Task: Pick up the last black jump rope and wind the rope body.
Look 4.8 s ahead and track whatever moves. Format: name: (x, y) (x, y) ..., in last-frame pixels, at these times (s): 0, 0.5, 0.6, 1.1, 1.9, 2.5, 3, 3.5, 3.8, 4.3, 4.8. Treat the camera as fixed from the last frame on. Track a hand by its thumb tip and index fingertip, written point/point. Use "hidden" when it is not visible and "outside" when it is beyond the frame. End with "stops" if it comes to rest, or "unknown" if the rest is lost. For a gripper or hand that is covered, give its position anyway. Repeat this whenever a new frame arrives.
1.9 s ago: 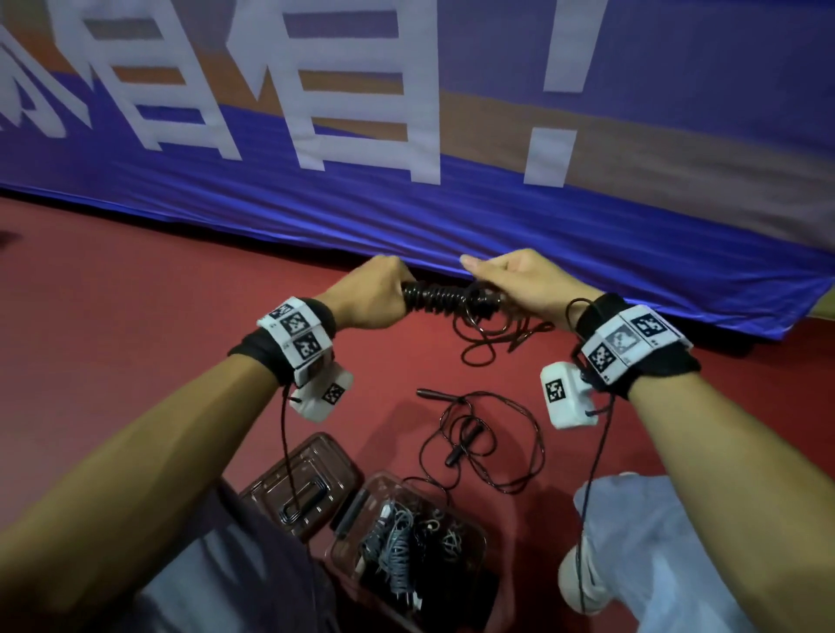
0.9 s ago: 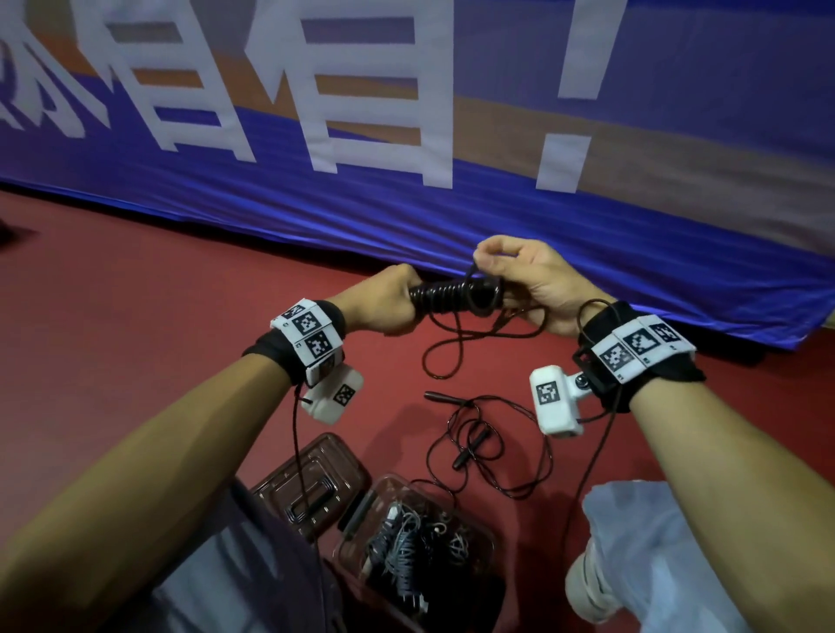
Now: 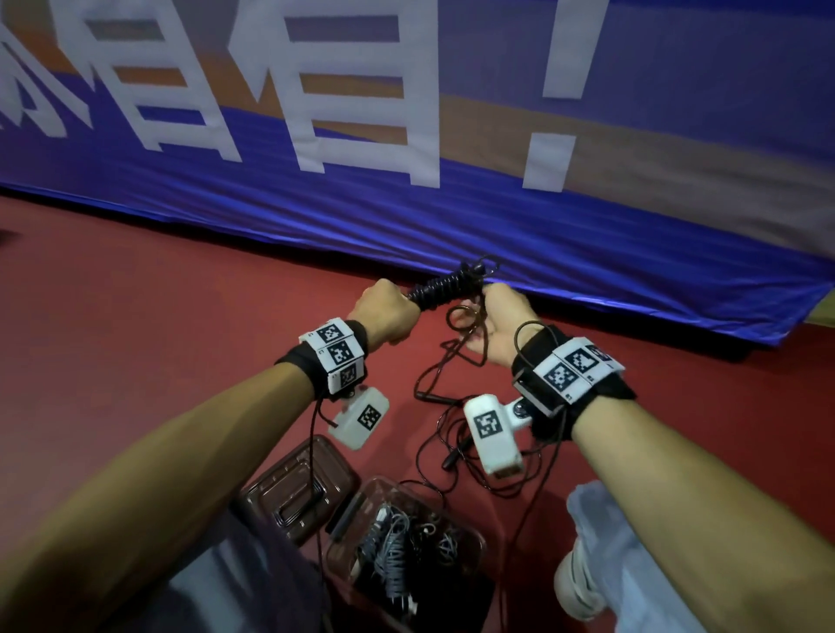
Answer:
black jump rope wound around its handles: (445, 287) (447, 302) (444, 314) (434, 366) (447, 303) (449, 288) (446, 265) (431, 331) (401, 322) (401, 307) (384, 271)
left hand: (402, 313)/(412, 329) (402, 309)/(398, 312) (400, 315)/(396, 315) (398, 373)/(403, 367) (456, 342)/(452, 328) (451, 315)/(455, 317) (452, 248)/(451, 293) (438, 320)/(409, 348) (413, 318)/(385, 340) (418, 297)/(399, 324) (397, 251)/(393, 295)
right hand: (472, 294)/(463, 291) (454, 349)/(453, 359) (475, 357)/(471, 362) (462, 384)/(468, 379) (475, 319)/(474, 325) (480, 329)/(470, 321) (461, 295)/(482, 294) (505, 270)/(508, 279) (497, 378)/(479, 322) (414, 337)/(428, 262) (408, 279)/(426, 304)

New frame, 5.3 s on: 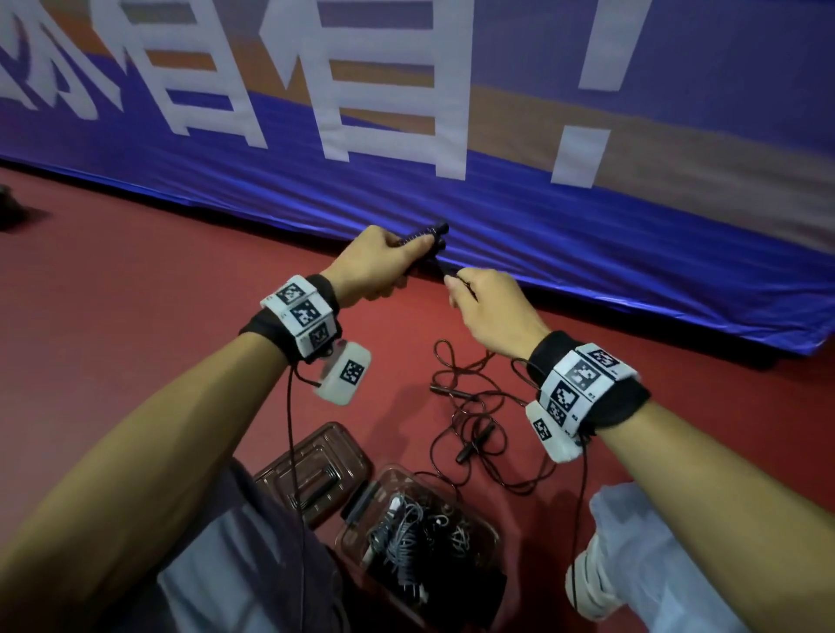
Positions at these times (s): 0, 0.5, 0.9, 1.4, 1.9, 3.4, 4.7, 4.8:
black jump rope wound around its handles: (421, 248) (450, 336) (463, 265) (434, 315) (466, 331) (463, 329) (440, 224) (433, 220)
left hand: (433, 235)/(414, 273) (433, 369)/(426, 353) (456, 299)/(455, 297) (428, 334)/(422, 330) (466, 353)/(447, 340) (468, 271)/(445, 355) (437, 179)/(440, 258) (431, 178)/(430, 253)
right hand: (448, 278)/(460, 306) (475, 323)/(494, 321) (485, 254)/(485, 294) (436, 319)/(449, 326) (451, 300)/(507, 314) (438, 295)/(483, 292) (451, 252)/(455, 266) (447, 265)/(450, 281)

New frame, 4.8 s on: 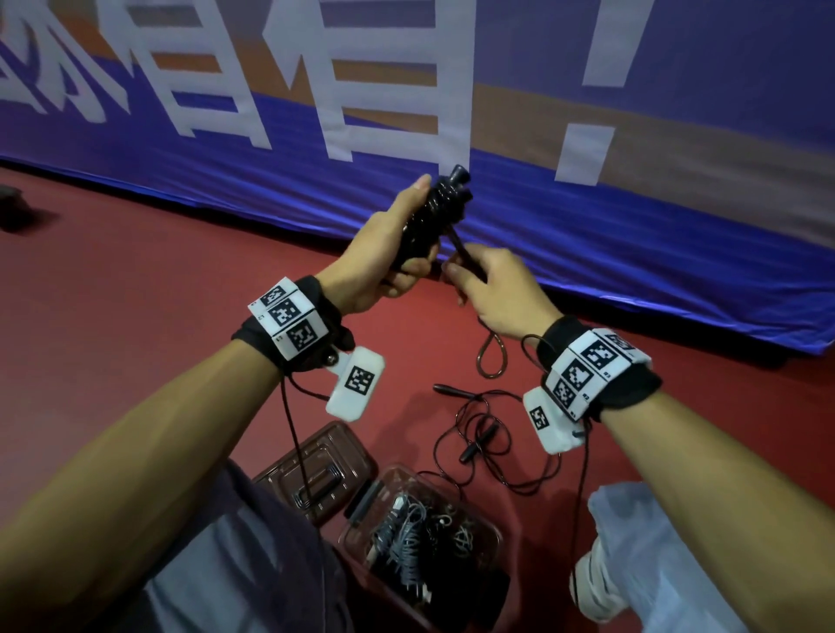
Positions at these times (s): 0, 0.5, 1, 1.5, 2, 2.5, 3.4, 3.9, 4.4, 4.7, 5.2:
black jump rope wound around its handles: (433, 219) (362, 188) (354, 219) (373, 225) (424, 276) (514, 330) (429, 275) (393, 367) (421, 354) (439, 332) (493, 306)
left hand: (430, 177)/(430, 252) (347, 158)/(367, 211) (347, 189)/(354, 233) (363, 198)/(375, 236) (444, 279)/(408, 307) (511, 266)/(505, 364) (434, 243)/(424, 308) (437, 370)/(432, 395) (431, 298)/(465, 339) (411, 255)/(429, 276) (471, 286)/(483, 263)
right hand: (447, 265)/(451, 281) (419, 325)/(416, 347) (424, 284)/(441, 319) (455, 257)/(451, 260) (438, 297)/(453, 302) (528, 240)/(520, 251) (431, 314)/(433, 312) (399, 349)/(418, 351) (432, 313)/(425, 308) (445, 284)/(442, 317) (509, 236)/(506, 275)

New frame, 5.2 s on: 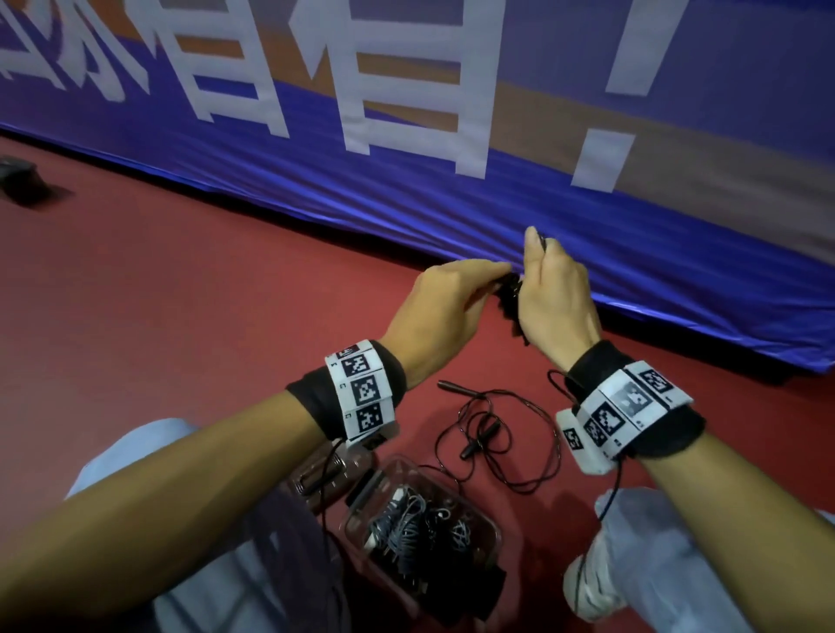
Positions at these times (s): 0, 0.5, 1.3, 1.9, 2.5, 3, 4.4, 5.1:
black jump rope wound around its handles: (513, 303) (491, 300) (486, 294) (487, 302) (520, 346) (527, 321) (468, 311) (434, 469)
left hand: (492, 283)/(506, 261) (479, 294)/(479, 310) (483, 286)/(453, 305) (479, 279)/(474, 281) (488, 277)/(473, 296) (481, 250)/(491, 256) (480, 287)/(437, 287) (441, 438)/(425, 435)
right hand: (533, 235)/(526, 274) (492, 266)/(501, 284) (487, 273)/(496, 289) (483, 281)/(481, 294) (484, 301)/(478, 300) (496, 259)/(493, 274) (444, 324)/(456, 317) (421, 494)/(430, 486)

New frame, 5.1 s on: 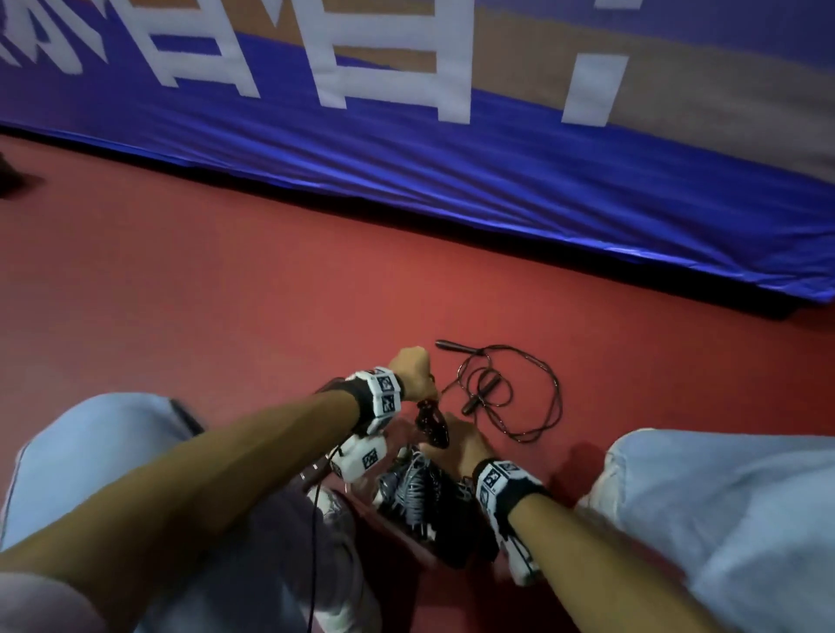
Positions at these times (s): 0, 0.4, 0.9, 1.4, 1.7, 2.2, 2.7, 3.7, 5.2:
black jump rope wound around its handles: (432, 423) (450, 462) (453, 476) hidden hidden hidden hidden hidden hidden
loose black jump rope: (498, 390) (498, 390) (498, 390) (490, 372) (488, 366) (473, 367) (489, 311) (515, 198) (437, 260)
left hand: (437, 393)/(420, 391) (448, 439)/(447, 443) (453, 444)/(445, 455) (422, 403)/(418, 411) (425, 392)/(422, 396) (417, 393)/(415, 396) (446, 330)/(438, 315) (461, 185)/(455, 208) (454, 149)/(433, 191)
right hand: (421, 449)/(431, 440) (435, 483)/(448, 473) (448, 486)/(459, 466) (480, 404)/(469, 390) (476, 392)/(464, 376) (464, 368)/(465, 362) (480, 291)/(488, 285) (584, 81)/(573, 110) (444, 205)/(453, 231)

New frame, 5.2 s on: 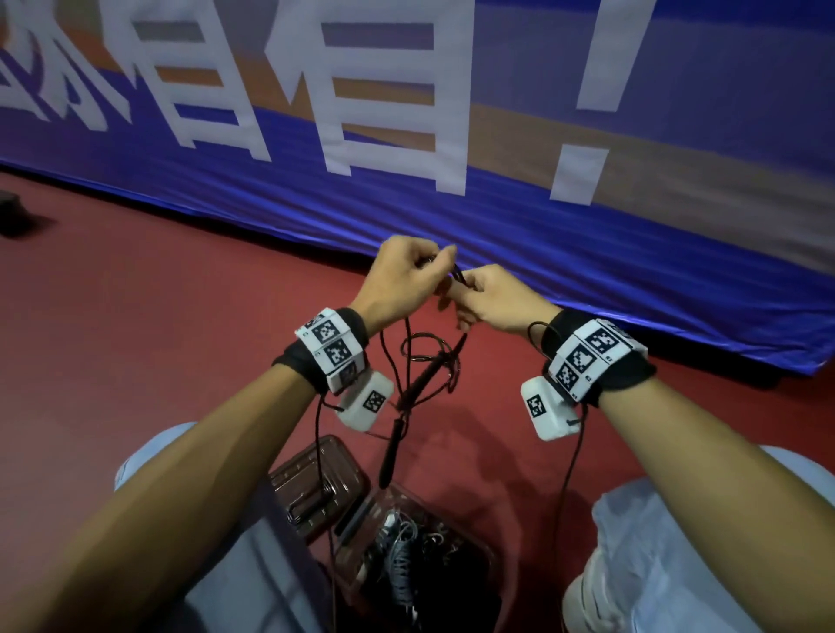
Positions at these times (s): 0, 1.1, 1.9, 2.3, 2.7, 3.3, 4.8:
loose black jump rope: (428, 350) (460, 264) (454, 293) (452, 274) (441, 300) (376, 311) (391, 366)
left hand: (447, 243)/(427, 280) (405, 226)/(377, 249) (426, 233)/(386, 257) (418, 262)/(406, 292) (462, 277)/(425, 284) (358, 258)/(355, 267) (446, 280)/(415, 323)
right hand: (437, 289)/(446, 312) (516, 282)/(522, 295) (441, 296)/(447, 282) (447, 302)/(475, 280) (454, 290)/(456, 247) (484, 300)/(505, 289) (419, 311)/(441, 319)

